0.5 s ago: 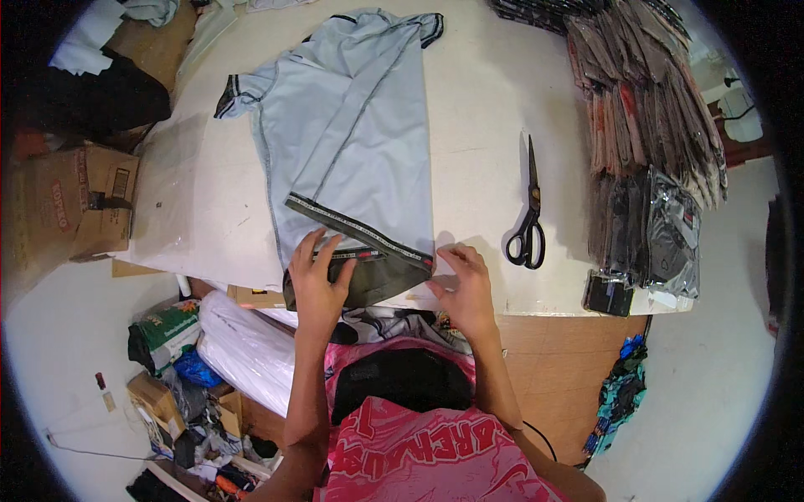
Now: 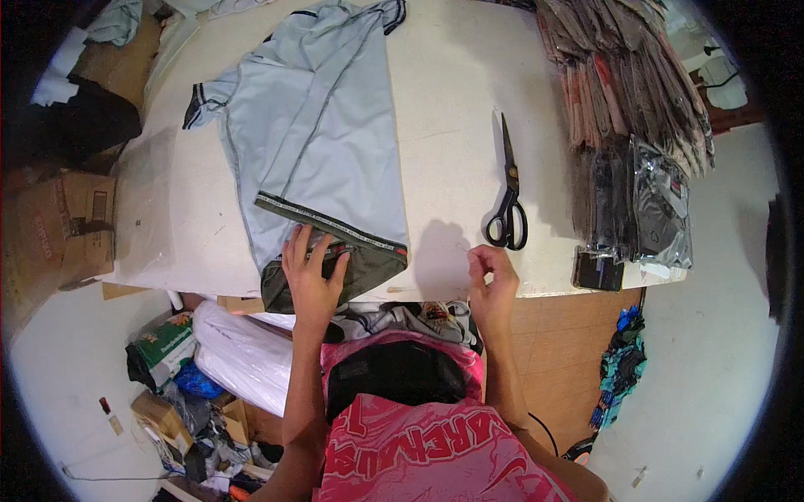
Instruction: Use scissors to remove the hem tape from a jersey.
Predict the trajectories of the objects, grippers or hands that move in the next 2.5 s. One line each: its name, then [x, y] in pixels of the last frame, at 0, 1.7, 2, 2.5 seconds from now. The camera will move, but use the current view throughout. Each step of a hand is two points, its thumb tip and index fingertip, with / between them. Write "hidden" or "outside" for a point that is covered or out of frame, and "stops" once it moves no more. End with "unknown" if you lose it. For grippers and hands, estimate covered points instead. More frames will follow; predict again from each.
left hand: [343, 256]/[330, 238] [360, 240]/[364, 241] [352, 243]/[356, 239] [353, 245]/[353, 239]
right hand: [473, 258]/[474, 254] [408, 257]/[416, 237] [388, 251]/[393, 231] [399, 246]/[406, 239]

